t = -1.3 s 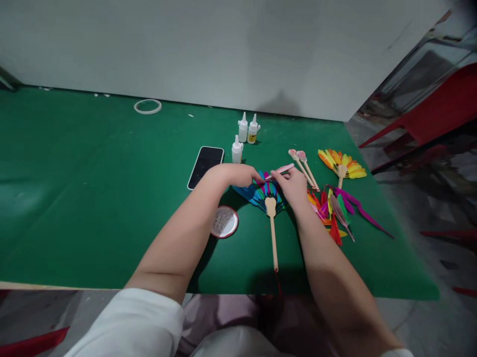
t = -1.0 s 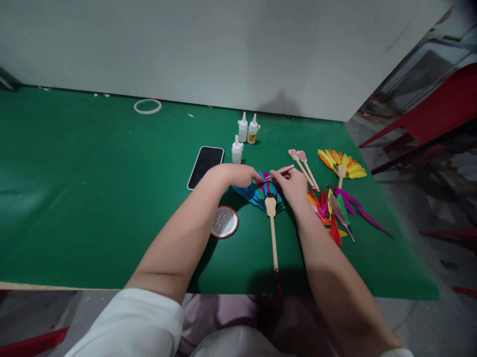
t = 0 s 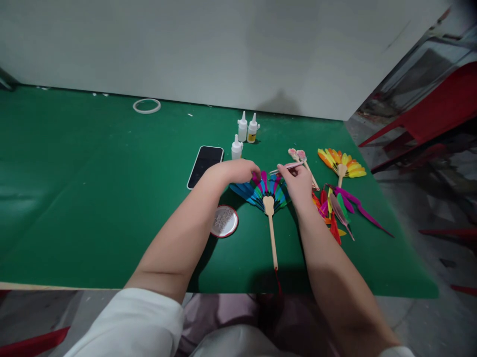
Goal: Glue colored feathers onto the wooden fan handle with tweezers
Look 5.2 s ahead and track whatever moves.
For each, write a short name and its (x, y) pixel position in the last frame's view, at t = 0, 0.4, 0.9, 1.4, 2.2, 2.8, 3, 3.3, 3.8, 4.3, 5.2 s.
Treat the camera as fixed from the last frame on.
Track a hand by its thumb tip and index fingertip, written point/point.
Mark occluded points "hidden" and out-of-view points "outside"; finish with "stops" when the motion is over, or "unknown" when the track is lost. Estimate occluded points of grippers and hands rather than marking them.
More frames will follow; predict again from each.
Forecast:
pink tweezers: (287, 167) (288, 166) (303, 161) (399, 210) (463, 268) (471, 300) (461, 285) outside hidden hidden (368, 233)
left hand: (250, 178)/(259, 183) (250, 171)/(257, 175) (286, 172)/(269, 149) (317, 138)/(311, 198) (347, 208)/(414, 290) (398, 282)/(436, 286) (374, 276)/(417, 281) (334, 240)/(416, 278) unknown
right hand: (278, 164)/(281, 169) (280, 164)/(282, 168) (299, 156)/(289, 161) (380, 200)/(363, 198) (385, 272)/(369, 251) (398, 264)/(382, 265) (426, 260)/(366, 250) (380, 268)/(386, 246) outside/(471, 295) (449, 293)/(446, 287) (332, 216)/(321, 202)

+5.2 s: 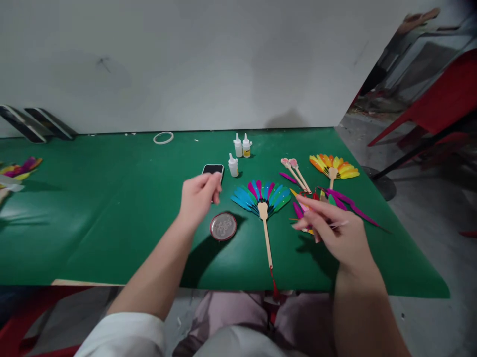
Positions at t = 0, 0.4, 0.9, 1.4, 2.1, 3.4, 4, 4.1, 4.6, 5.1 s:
pink tweezers: (332, 225) (324, 208) (312, 204) (253, 209) (248, 217) (251, 214) (251, 216) (251, 216) (245, 221) (240, 228)
glue bottle with yellow label: (233, 166) (233, 166) (220, 170) (187, 195) (188, 193) (172, 205) (174, 202) (174, 202) (175, 203) (171, 202)
left hand: (223, 181)/(225, 188) (240, 175)/(219, 149) (225, 176)/(217, 160) (198, 198)/(200, 192) (200, 197)/(199, 191) (180, 195)/(182, 201) (157, 181)/(187, 200) (156, 181)/(187, 200) (152, 183)/(191, 201) (150, 183)/(188, 199)
right hand: (303, 213)/(294, 203) (308, 203)/(303, 203) (319, 185)/(295, 205) (241, 213)/(239, 211) (238, 220)/(234, 216) (240, 217)/(239, 213) (239, 217)/(239, 217) (239, 218)/(239, 218) (236, 224)/(231, 219) (233, 232)/(226, 228)

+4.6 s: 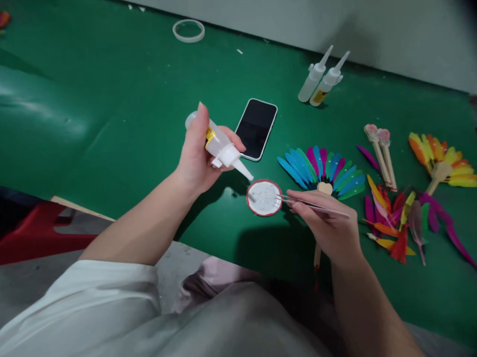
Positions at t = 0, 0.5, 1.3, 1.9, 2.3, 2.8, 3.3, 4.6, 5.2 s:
pink tweezers: (313, 206) (297, 211) (287, 214) (286, 213) (302, 207) (325, 205) (318, 205) (321, 201) (349, 179)
glue bottle with yellow label: (219, 145) (215, 142) (217, 142) (217, 144) (222, 146) (242, 154) (241, 156) (242, 161) (221, 126)
left hand: (183, 86)/(241, 149) (181, 85)/(239, 145) (192, 87)/(241, 146) (186, 86)/(242, 147) (198, 92)/(247, 149) (222, 110)/(263, 156) (224, 111)/(262, 158) (224, 114)/(262, 166) (208, 106)/(232, 116)
right hand: (292, 204)/(287, 195) (281, 210)/(276, 204) (271, 211)/(266, 208) (272, 211)/(266, 207) (286, 204)/(282, 200) (305, 199)/(305, 192) (298, 199)/(297, 192) (304, 196)/(307, 188) (328, 174)/(327, 171)

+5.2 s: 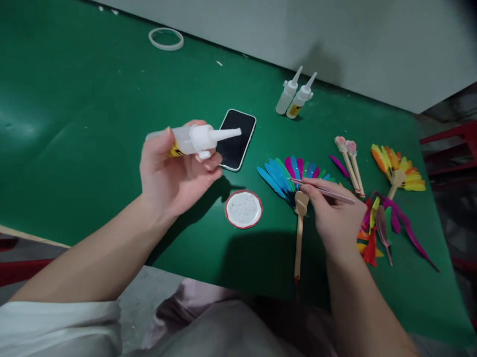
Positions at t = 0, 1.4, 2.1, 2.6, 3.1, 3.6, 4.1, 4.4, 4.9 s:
pink tweezers: (322, 189) (299, 191) (302, 183) (298, 175) (292, 170) (291, 167) (294, 170) stops
glue bottle with yellow label: (191, 141) (218, 161) (218, 161) (218, 161) (218, 162) (219, 163) (218, 163) (218, 163) (227, 162)
blue and purple feather fan: (301, 196) (301, 196) (296, 188) stops
left hand: (174, 120)/(203, 130) (212, 152)/(237, 139) (213, 155)/(240, 142) (215, 153)/(241, 144) (216, 153)/(240, 144) (216, 154)/(241, 145) (216, 155)/(242, 145) (215, 154)/(243, 145) (230, 165)/(243, 147)
right hand: (304, 185)/(303, 182) (282, 188)/(281, 184) (285, 184)/(298, 166) (281, 178)/(295, 154) (278, 173)/(287, 151) (274, 170)/(284, 174) (278, 174)/(283, 174) (279, 175)/(282, 179) (276, 175)/(280, 173)

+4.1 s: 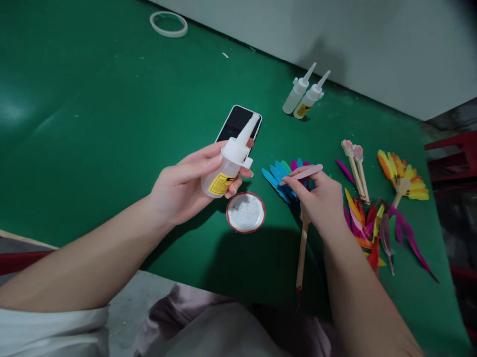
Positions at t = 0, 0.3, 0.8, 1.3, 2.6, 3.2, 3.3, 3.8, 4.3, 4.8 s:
pink tweezers: (301, 175) (301, 176) (300, 174) (292, 173) (290, 177) stops
glue bottle with yellow label: (226, 166) (226, 166) (234, 165) (263, 144) (266, 148) stops
blue and purple feather fan: (300, 188) (300, 188) (300, 188) (300, 188) (301, 198) stops
left hand: (223, 157)/(252, 145) (222, 155)/(252, 146) (238, 168)/(251, 148) (268, 158)/(268, 138) (349, 270)/(291, 234) (340, 266)/(295, 229) stops
right hand: (284, 178)/(289, 178) (284, 179)/(287, 182) (282, 179)/(285, 177) (296, 165)/(286, 164) (290, 168)/(282, 171) stops

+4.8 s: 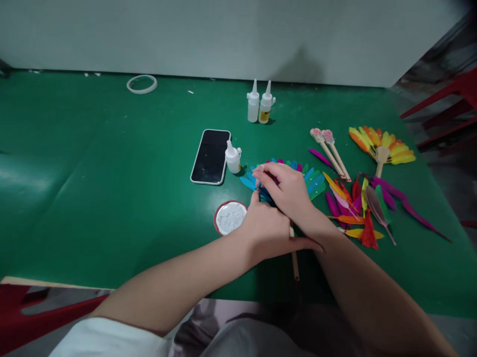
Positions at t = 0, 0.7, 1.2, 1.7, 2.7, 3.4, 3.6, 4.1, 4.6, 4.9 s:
pink tweezers: (259, 179) (259, 180) (269, 168) (276, 167) (309, 214) (326, 234) (326, 232) (324, 228) (324, 224) (323, 222)
left hand: (324, 247)/(286, 220) (320, 246)/(285, 221) (324, 249)/(282, 229) (299, 231)/(262, 236) (190, 226)/(191, 263) unknown
right hand: (255, 172)/(252, 177) (255, 172)/(253, 177) (268, 163)/(263, 169) (277, 161)/(273, 165) (271, 216)/(271, 214) (321, 218)/(301, 226) (321, 199)/(312, 215) (314, 191)/(306, 199) (317, 191)/(300, 187) (366, 185)/(312, 192)

